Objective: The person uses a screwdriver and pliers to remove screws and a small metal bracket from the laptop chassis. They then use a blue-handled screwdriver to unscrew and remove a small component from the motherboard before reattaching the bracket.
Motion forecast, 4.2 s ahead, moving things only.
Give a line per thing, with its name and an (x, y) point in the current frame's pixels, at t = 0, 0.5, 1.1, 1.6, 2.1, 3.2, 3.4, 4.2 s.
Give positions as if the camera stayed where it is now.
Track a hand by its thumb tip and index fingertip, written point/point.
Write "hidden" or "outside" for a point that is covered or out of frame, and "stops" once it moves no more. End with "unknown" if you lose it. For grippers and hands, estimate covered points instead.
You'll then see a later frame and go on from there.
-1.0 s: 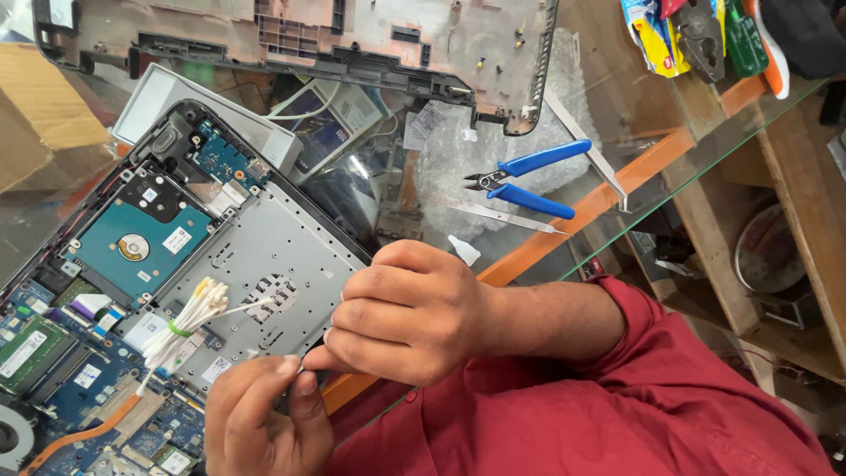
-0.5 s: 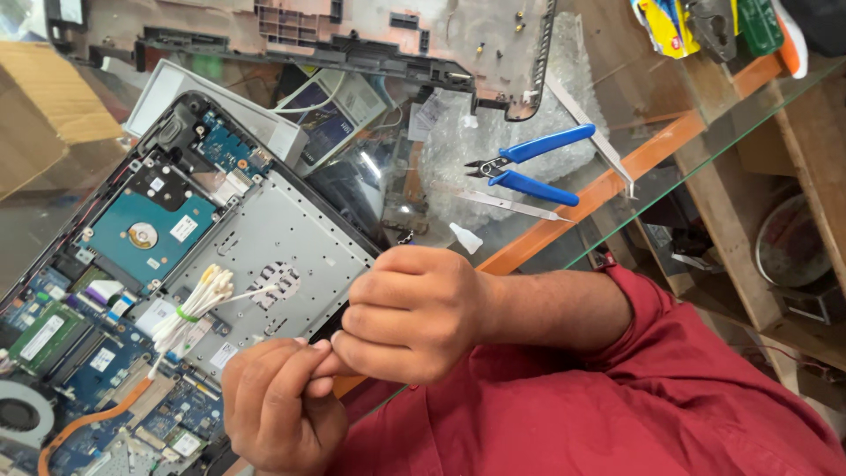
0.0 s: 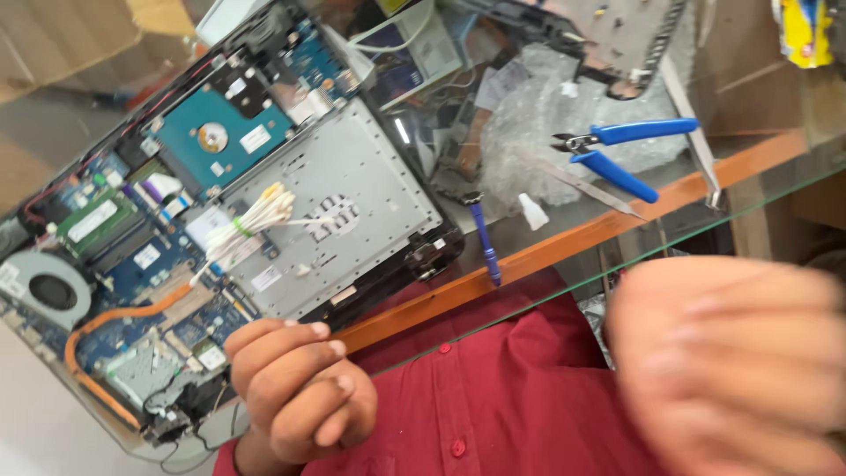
left hand: (331, 424)/(337, 374) (357, 434)/(357, 377) (371, 445)/(372, 380) (351, 292)/(339, 295) (441, 276)/(406, 252) (437, 272)/(410, 242) (437, 270)/(411, 242) (431, 280)/(408, 254)
right hand: (609, 403)/(620, 360) (541, 227)/(565, 219) (536, 150)/(542, 150) (516, 166)/(514, 151) (481, 232)/(479, 201) (480, 223)/(485, 209) (481, 226)/(486, 212) (478, 233)/(469, 225)

